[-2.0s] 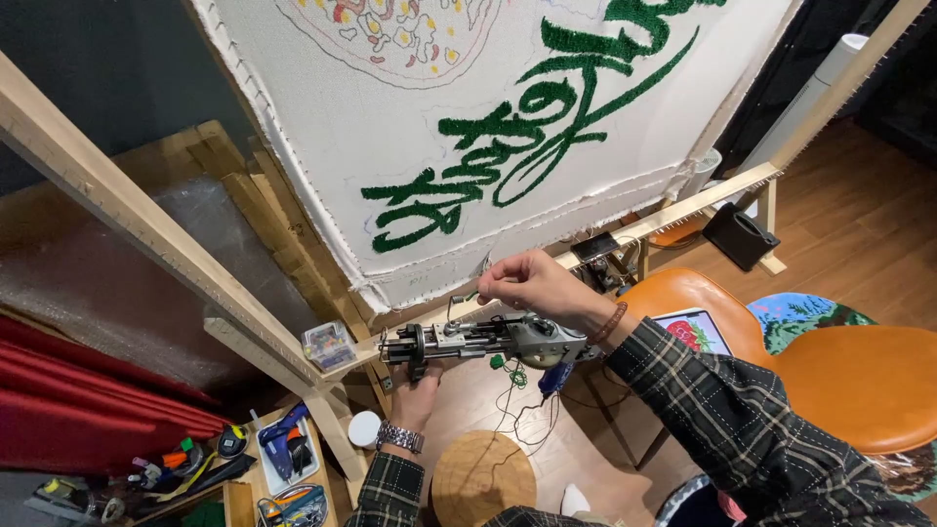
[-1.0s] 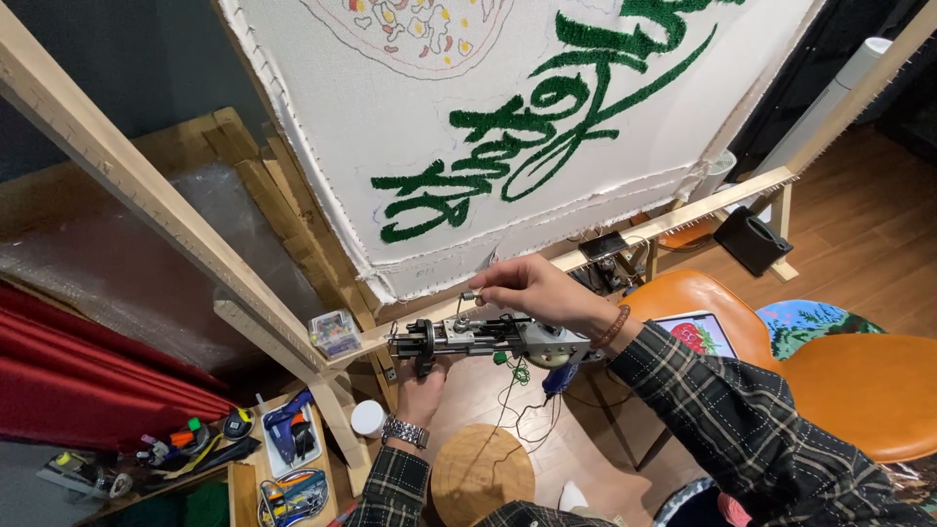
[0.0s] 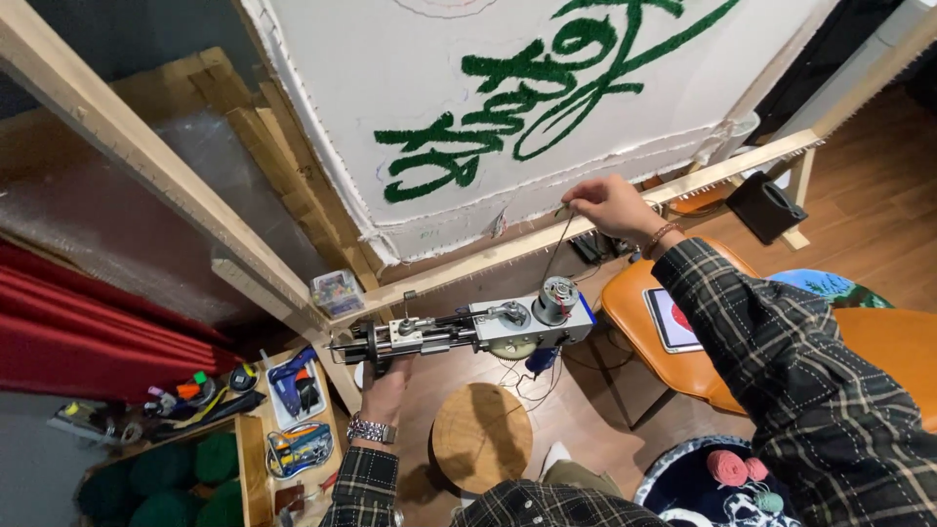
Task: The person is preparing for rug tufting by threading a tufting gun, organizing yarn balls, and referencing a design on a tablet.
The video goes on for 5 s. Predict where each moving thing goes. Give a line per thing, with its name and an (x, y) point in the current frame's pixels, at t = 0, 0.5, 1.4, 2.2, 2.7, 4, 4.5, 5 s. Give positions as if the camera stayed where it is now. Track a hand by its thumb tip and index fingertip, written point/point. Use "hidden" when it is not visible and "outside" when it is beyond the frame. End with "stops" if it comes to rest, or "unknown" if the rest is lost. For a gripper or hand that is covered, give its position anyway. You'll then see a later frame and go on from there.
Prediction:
tufting gun with blue handle: (480, 326) (456, 325) (469, 318) (449, 295) (481, 282) (457, 263) stops
loose green yarn with small remnant ball: (556, 249) (546, 210) hidden hidden (508, 333) stops
left hand: (398, 363)/(398, 357) (396, 381)/(398, 391) (422, 381)/(423, 395) (418, 347)/(416, 370) (441, 320)/(442, 331) (415, 293)/(406, 288) (346, 334)/(348, 340) (211, 444)/(210, 447)
right hand: (571, 206)/(562, 201) (565, 153)/(556, 144) (531, 202)/(522, 222) (493, 294)/(494, 267) (521, 279)/(519, 279) (482, 264)/(488, 260) (448, 281)/(455, 280) (305, 376)/(306, 361)

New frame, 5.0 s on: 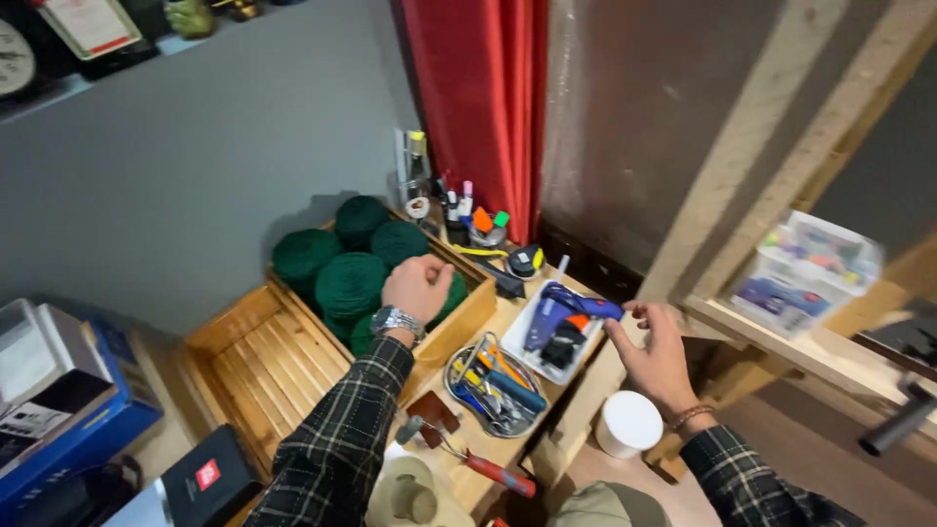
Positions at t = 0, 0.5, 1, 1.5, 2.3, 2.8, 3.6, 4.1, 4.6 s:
dark green yarn ball: (369, 337) (369, 337) (369, 337) (392, 339) (748, 417) outside outside outside outside
left hand: (451, 270)/(446, 272) (380, 278)/(377, 277) (352, 266)/(348, 266) (400, 360)/(373, 313) (739, 467)/(770, 370) outside outside outside outside/(883, 518)
right hand: (607, 322)/(626, 308) (545, 346)/(558, 332) (546, 349)/(555, 343) (540, 352)/(547, 344) (762, 439)/(765, 405) outside outside outside outside

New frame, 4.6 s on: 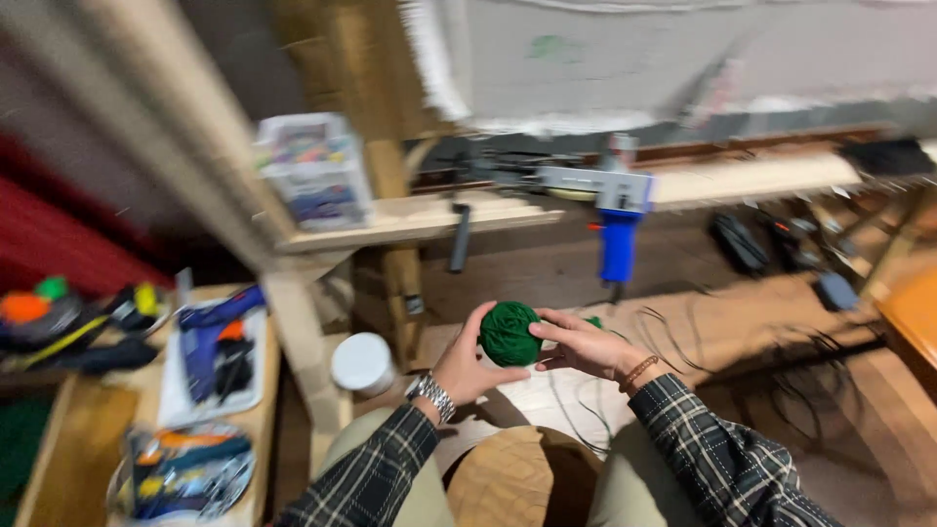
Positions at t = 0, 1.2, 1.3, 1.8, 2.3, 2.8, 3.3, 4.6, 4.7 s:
dark green yarn ball: (511, 334) (476, 333) (538, 329) (828, 468) outside outside stops
left hand: (530, 374)/(495, 301) (453, 370)/(415, 309) (486, 356)/(466, 318) (716, 419)/(707, 400) (740, 421)/(730, 412) (725, 427)/(716, 421) outside outside outside
right hand: (527, 326)/(518, 315) (483, 329)/(479, 317) (551, 327)/(548, 316) (856, 486)/(847, 474) outside outside outside outside outside

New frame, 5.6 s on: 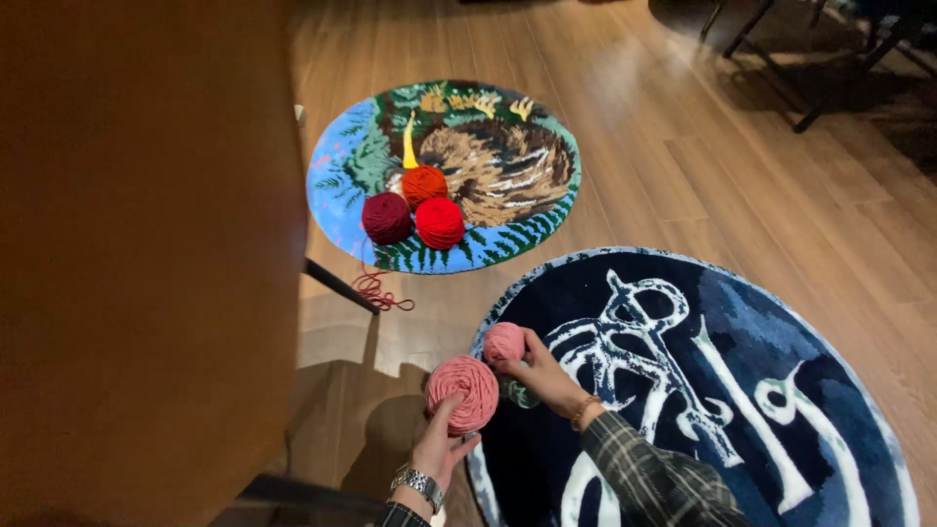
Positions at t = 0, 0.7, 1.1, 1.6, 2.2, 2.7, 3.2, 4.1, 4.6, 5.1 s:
large pink yarn ball: (461, 392) outside hidden outside outside outside outside (145, 206) stops
small pink yarn ball: (505, 344) outside outside outside (198, 227) (185, 225) (148, 209) (207, 208) stops
small mint green yarn ball: (518, 389) outside outside outside (157, 271) (146, 274) (124, 254) (212, 251) (205, 297) (205, 297)
tablet showing a strawberry: (10, 344) (10, 344) (10, 344) (10, 344) (10, 344) (10, 344) (10, 344) (10, 344) outside (6, 399)
left hand: (462, 393)/(462, 393) outside unknown
right hand: (495, 362)/(499, 334) outside outside outside (147, 223)/(210, 244) (130, 216)/(188, 241) (60, 197)/(166, 208) (129, 228)/(219, 181) (121, 322)/(122, 330) (183, 363)/(168, 368)

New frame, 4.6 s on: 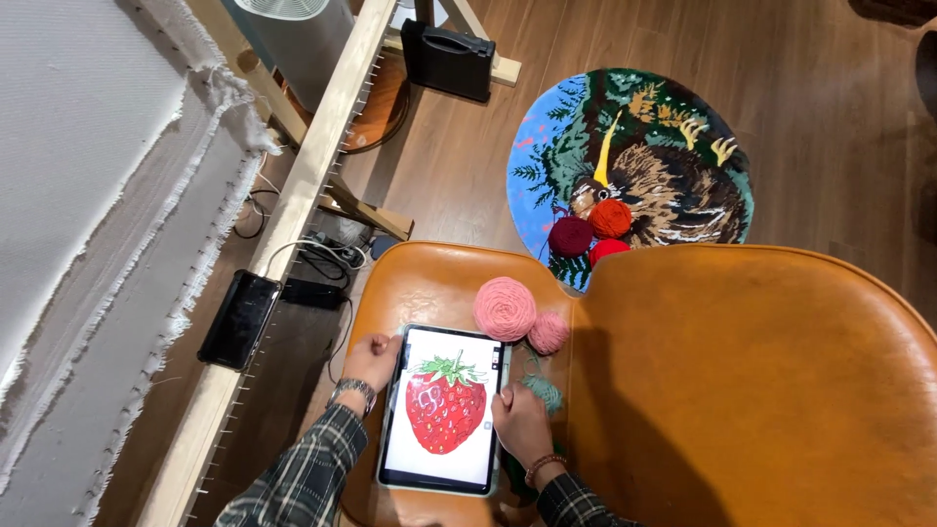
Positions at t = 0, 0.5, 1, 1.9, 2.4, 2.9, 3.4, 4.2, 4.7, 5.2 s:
large pink yarn ball: (504, 309) (504, 309) (504, 309) (504, 309) (504, 309) (504, 309) (504, 309) (504, 309) (504, 309) (521, 335)
tablet showing a strawberry: (444, 408) (440, 411) (404, 415) (403, 410) (408, 404) (413, 412) (419, 416) (417, 415) (397, 389) (415, 357)
left hand: (399, 337)/(393, 349) (382, 367)/(398, 386) (339, 384)/(346, 388) (330, 387)/(348, 386) (334, 381)/(361, 387) (351, 371)/(375, 388) (365, 368)/(381, 388) (365, 385)/(374, 392) (358, 365)/(367, 365) (364, 339)/(380, 339)
right hand: (502, 397)/(510, 411) (505, 405)/(501, 410) (465, 394)/(469, 382) (462, 389)/(467, 374) (468, 387)/(469, 377) (466, 397)/(467, 400) (469, 415)/(471, 418) (459, 408)/(469, 396) (457, 347)/(468, 329) (514, 369)/(518, 309)

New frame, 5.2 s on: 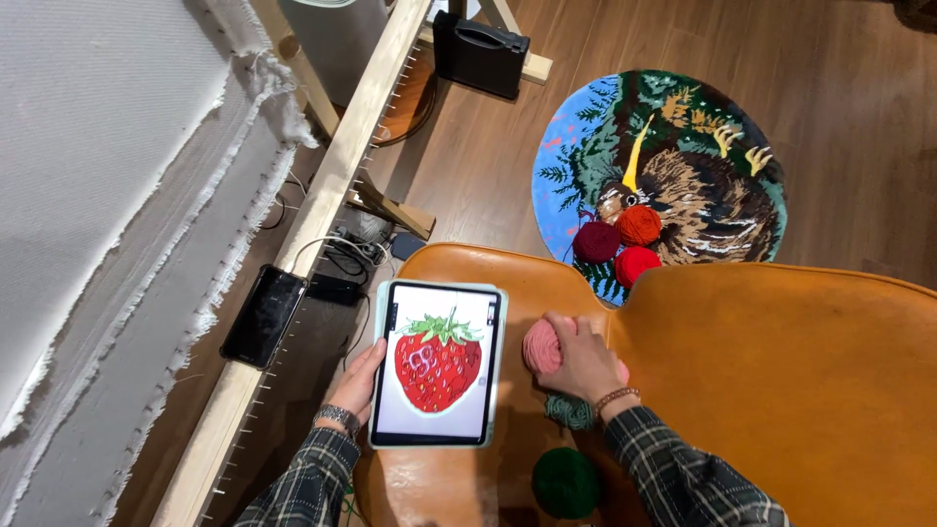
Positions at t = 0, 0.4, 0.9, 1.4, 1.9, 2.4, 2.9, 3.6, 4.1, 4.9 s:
dark green yarn ball: (565, 482) (565, 482) (565, 482) (565, 482) (572, 481) (601, 506) (601, 506) (601, 506) hidden hidden
large pink yarn ball: (548, 347) (553, 365) (566, 330) (580, 335) stops
small pink yarn ball: (619, 372) (609, 374) (598, 377) (590, 379) (586, 391) (612, 411) (637, 432) (637, 432) hidden hidden
tablet showing a strawberry: (438, 365) (475, 322) (474, 322) (476, 322) (469, 318) stops
left hand: (386, 343)/(401, 344) (430, 292)/(442, 299) (425, 280)/(423, 295) (453, 333)/(423, 316) (568, 460)/(536, 432) (854, 446)/(825, 415) outside outside outside (675, 230)/(636, 248)
right hand: (539, 382)/(545, 318) (539, 398)/(552, 336) (542, 350)/(582, 302) (550, 373)/(609, 332) (567, 388)/(612, 354) outside outside outside (903, 113)/(874, 114) (698, 206)/(692, 198)

